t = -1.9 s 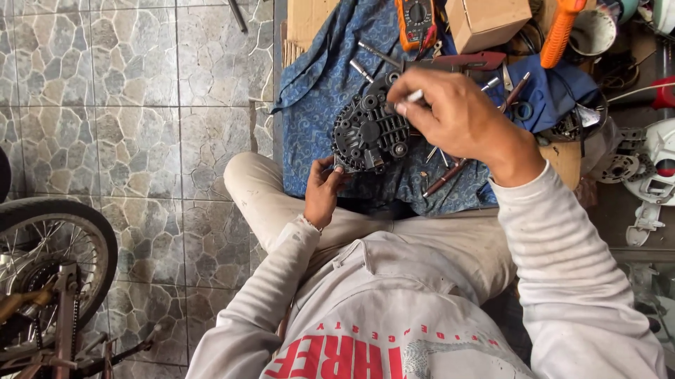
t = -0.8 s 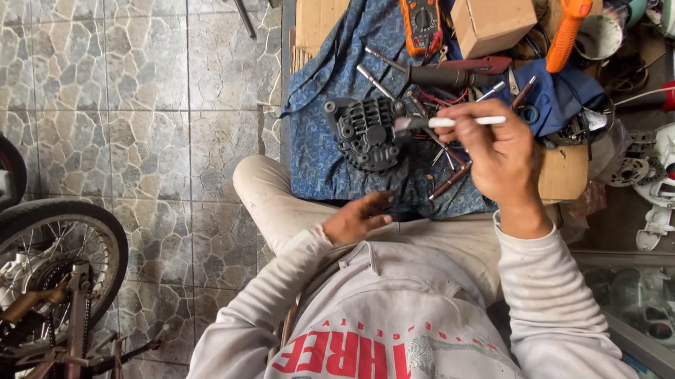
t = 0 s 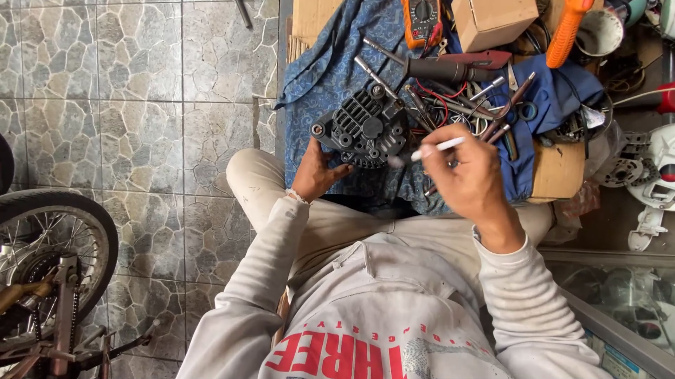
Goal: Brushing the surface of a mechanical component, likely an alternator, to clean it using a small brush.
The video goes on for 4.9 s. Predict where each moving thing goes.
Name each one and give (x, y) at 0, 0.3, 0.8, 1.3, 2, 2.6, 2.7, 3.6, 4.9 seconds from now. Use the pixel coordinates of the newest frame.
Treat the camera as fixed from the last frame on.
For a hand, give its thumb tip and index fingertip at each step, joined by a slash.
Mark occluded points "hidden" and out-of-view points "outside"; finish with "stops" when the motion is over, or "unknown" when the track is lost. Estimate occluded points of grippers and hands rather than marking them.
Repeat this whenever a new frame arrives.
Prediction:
small white-handled brush: (426, 153) (423, 175) (397, 191) (413, 183) (394, 207) (428, 184) (408, 197) (421, 176) (443, 168)
left hand: (354, 167)/(327, 121) (358, 174)/(333, 154) (370, 171)/(339, 152) (365, 174)/(336, 152) (362, 184)/(342, 154) (321, 137)/(320, 135) (326, 146)/(329, 143) (324, 126)/(324, 124) (348, 174)/(316, 120)
right hand: (425, 148)/(424, 144) (416, 174)/(415, 171) (397, 195)/(395, 190) (407, 184)/(406, 176) (387, 209)/(383, 203) (426, 186)/(424, 182) (404, 199)/(402, 195) (422, 176)/(419, 170) (440, 165)/(437, 161)

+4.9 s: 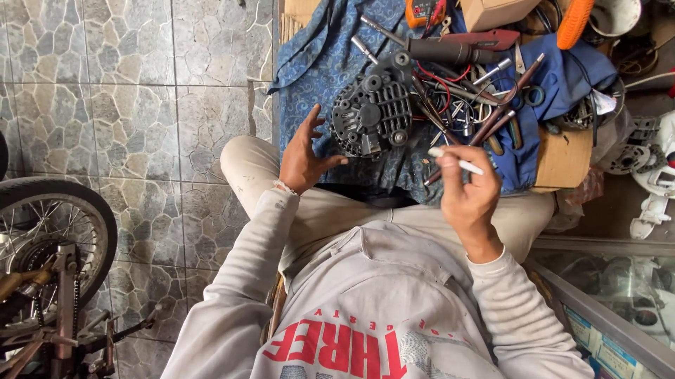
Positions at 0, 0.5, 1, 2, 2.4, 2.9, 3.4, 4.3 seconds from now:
black alternator: (372, 112) (378, 115) (374, 120) (367, 117) (367, 117) (369, 123) stops
small white-handled brush: (447, 158) (433, 162) (436, 155) (465, 146) (461, 149) (453, 139) (442, 135) (451, 136)
left hand: (348, 163)/(316, 106) (373, 168)/(325, 105) (361, 166)/(329, 99) (260, 116)/(247, 85) (343, 149)/(310, 101) (394, 185)/(322, 118) (403, 177)/(323, 121) (370, 176)/(326, 110)
right hand: (444, 155)/(441, 151) (425, 159)/(424, 157) (429, 152)/(428, 149) (469, 143)/(465, 140) (462, 141)/(459, 140) (448, 133)/(443, 132) (436, 132)/(435, 129) (453, 138)/(451, 130)

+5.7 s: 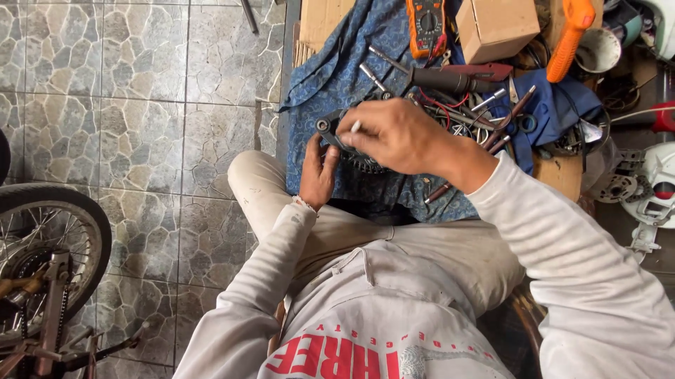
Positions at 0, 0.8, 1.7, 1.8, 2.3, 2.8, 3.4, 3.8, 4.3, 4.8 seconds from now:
black alternator: (356, 142) (372, 140) (384, 139) (380, 137) (382, 136) (379, 136) (379, 139) (387, 133) (379, 129) (382, 127)
small white-handled brush: (354, 128) (392, 92) (436, 102) (430, 123) (425, 129) (423, 128) (395, 136) (456, 166) (483, 153) (448, 155)
left hand: (334, 151)/(324, 130) (313, 107)/(327, 86) (353, 145)/(335, 103) (343, 144)/(339, 111) (390, 181)/(347, 116) (385, 183)/(342, 111) (403, 182)/(344, 123) (376, 182)/(338, 125) (398, 182)/(331, 117) (383, 179)/(340, 108)
right hand: (347, 140)/(344, 137) (387, 96)/(378, 90) (433, 110)/(427, 104) (435, 125)/(425, 119) (426, 129)/(421, 126) (421, 128)/(419, 124) (398, 138)/(392, 133) (462, 167)/(465, 158) (499, 152)/(493, 148) (454, 151)/(453, 153)

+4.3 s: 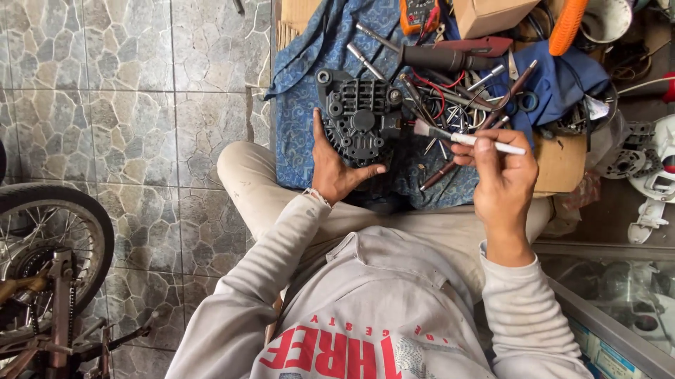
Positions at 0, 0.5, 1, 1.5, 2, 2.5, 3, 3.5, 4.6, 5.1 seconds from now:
small white-handled brush: (469, 140) (432, 143) (431, 147) (412, 171) (405, 175) (412, 169) (421, 164) (392, 187) (430, 124) (423, 132)
left hand: (386, 172)/(313, 108) (370, 170)/(322, 98) (363, 173)/(334, 90) (350, 164)/(331, 98) (355, 168)/(329, 106) (366, 181)/(326, 105) (365, 181)/(327, 105) (340, 163)/(328, 114) (372, 167)/(324, 88) (372, 150)/(334, 124)
right hand: (485, 139)/(480, 134) (439, 139)/(438, 141) (437, 144)/(434, 144) (410, 168)/(408, 167) (402, 172)/(400, 171) (411, 168)/(408, 167) (423, 161)/(420, 160) (395, 195)/(389, 189) (413, 124)/(413, 94) (407, 92)/(395, 96)

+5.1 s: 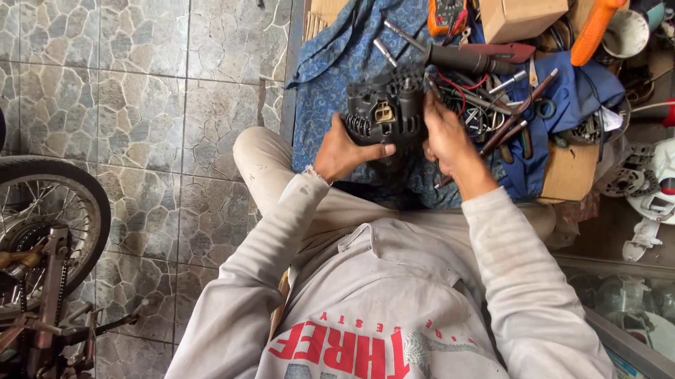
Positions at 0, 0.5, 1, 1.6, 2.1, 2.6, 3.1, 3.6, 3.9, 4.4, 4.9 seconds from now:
black alternator: (386, 118) (378, 127) (372, 139) (382, 135) (390, 127) (385, 129) (387, 129) (388, 131) (352, 125) (332, 128) (337, 127)
small white-handled brush: (443, 135) (435, 141) (428, 147) (435, 151) (413, 165) (420, 176) (442, 170) (424, 157) (386, 159) (367, 160) (377, 153)
left hand: (393, 149)/(353, 121) (375, 132)/(341, 129) (365, 168)/(338, 124) (363, 156)/(368, 93) (398, 145)/(370, 83) (360, 97)/(364, 85) (365, 97)/(367, 84) (362, 95)/(359, 95) (317, 92)/(326, 89) (295, 104)/(309, 98) (298, 102)/(312, 99)
right hand: (430, 95)/(416, 99) (417, 119)/(414, 136) (389, 160)/(410, 125) (396, 172)/(427, 141) (388, 172)/(416, 158) (410, 184)/(412, 173) (455, 155)/(439, 165) (412, 153)/(411, 158) (366, 167)/(382, 155) (344, 168)/(365, 146) (352, 162)/(371, 140)

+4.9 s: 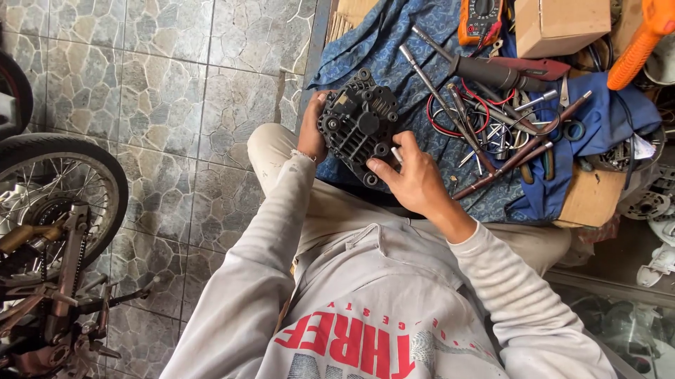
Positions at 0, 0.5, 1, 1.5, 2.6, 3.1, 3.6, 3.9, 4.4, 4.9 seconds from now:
black alternator: (359, 126) (392, 128) (411, 139) (412, 133) (412, 131) (423, 112) stops
small white-handled brush: (398, 156) (432, 162) (458, 173) (472, 171) (497, 166) (491, 139) (474, 161) (499, 142) (441, 176) (480, 150)
left hand: (321, 98)/(335, 95) (364, 89)/(371, 92) (398, 96)/(390, 97) (401, 88)/(392, 91) (404, 88)/(391, 95) (399, 101)/(375, 117) (401, 99)/(373, 113) (398, 99)/(373, 114) (408, 151)/(381, 131) (400, 144)/(384, 131)
right hand: (372, 163)/(392, 142) (407, 168)/(423, 164) (433, 173)/(436, 175) (471, 168)/(467, 166) (503, 173)/(509, 160) (484, 144)/(486, 138) (460, 150)/(458, 150) (496, 138)/(491, 135) (436, 180)/(434, 174) (478, 156)/(476, 148)

